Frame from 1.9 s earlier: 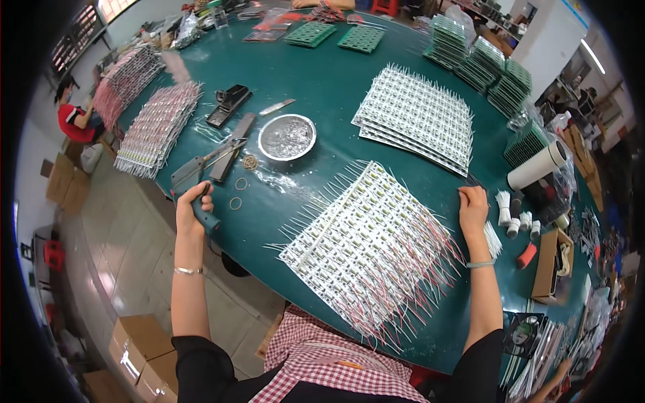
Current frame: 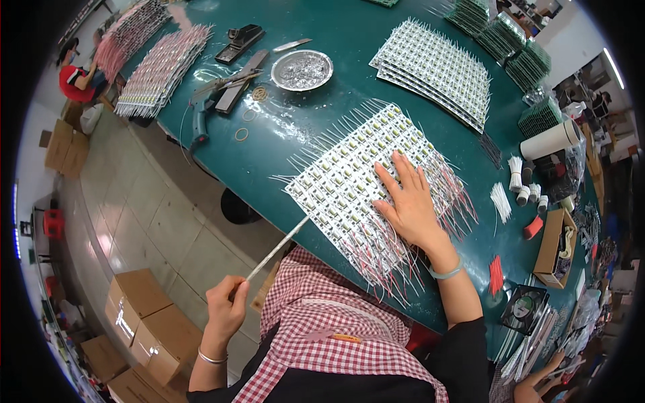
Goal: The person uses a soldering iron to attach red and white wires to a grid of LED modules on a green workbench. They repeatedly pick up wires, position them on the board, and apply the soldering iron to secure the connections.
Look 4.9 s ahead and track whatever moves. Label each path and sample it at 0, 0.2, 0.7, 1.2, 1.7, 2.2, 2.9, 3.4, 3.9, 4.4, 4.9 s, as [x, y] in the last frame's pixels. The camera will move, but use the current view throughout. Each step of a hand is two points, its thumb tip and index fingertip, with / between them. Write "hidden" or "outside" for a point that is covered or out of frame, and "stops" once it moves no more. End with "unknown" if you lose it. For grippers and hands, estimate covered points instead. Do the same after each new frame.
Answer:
long thin white stick: [276, 250] [278, 250] [271, 243] [300, 228] [321, 208] [339, 190] [358, 216] [357, 192] [356, 196] stops
left hand: [245, 283]/[244, 285] [248, 278]/[246, 282] [244, 279]/[244, 282] [266, 262]/[263, 265] [290, 239]/[289, 237] [306, 222]/[304, 222] [322, 240]/[325, 235] [317, 232]/[328, 213] [315, 237]/[331, 215] [313, 247]/[335, 220] [310, 252]/[334, 222]

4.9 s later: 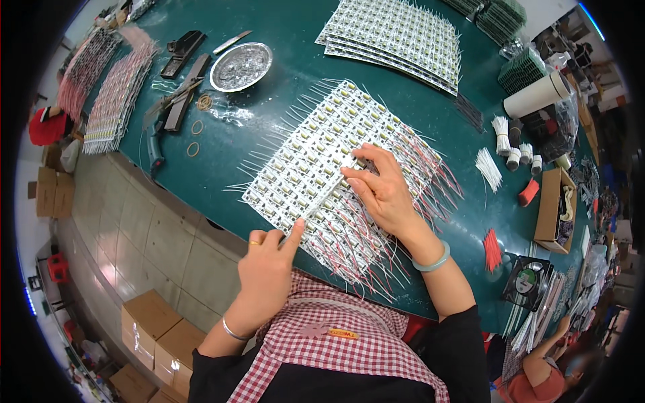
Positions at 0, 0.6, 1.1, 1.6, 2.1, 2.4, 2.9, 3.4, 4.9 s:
long thin white stick: [324, 191] [305, 182] [308, 176] [316, 171] [326, 152] [314, 166] [328, 158] [325, 152] [364, 114]
left hand: [283, 257]/[300, 222] [257, 257]/[272, 222] [259, 239]/[276, 210] [268, 228]/[284, 205] [276, 218]/[294, 188] [264, 228]/[280, 199] [276, 219]/[293, 192] [275, 215]/[293, 187] [313, 178]/[334, 146]
right hand: [351, 183]/[348, 172] [372, 167]/[369, 150] [376, 165]/[372, 149] [376, 166]/[371, 150] [375, 166]/[370, 154] [374, 166]/[369, 158] [376, 165]/[370, 159] [373, 166]/[368, 158] [370, 169]/[365, 161]

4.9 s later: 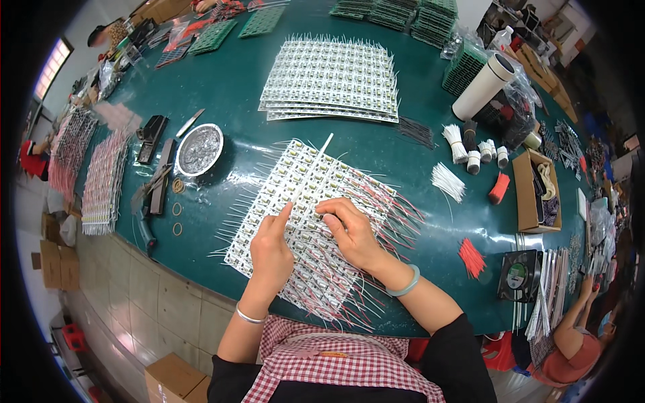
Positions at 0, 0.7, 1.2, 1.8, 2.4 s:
long thin white stick: [312, 168] [330, 177] [328, 181] [330, 176] [250, 171]
left hand: [282, 236]/[292, 205] [297, 243]/[309, 209] [303, 245]/[309, 211] [302, 231]/[312, 205] [231, 224]/[236, 199]
right hand: [325, 219]/[321, 212] [345, 177]/[339, 168] [339, 176]/[335, 166] [336, 195]/[333, 167] [347, 285]/[339, 250]

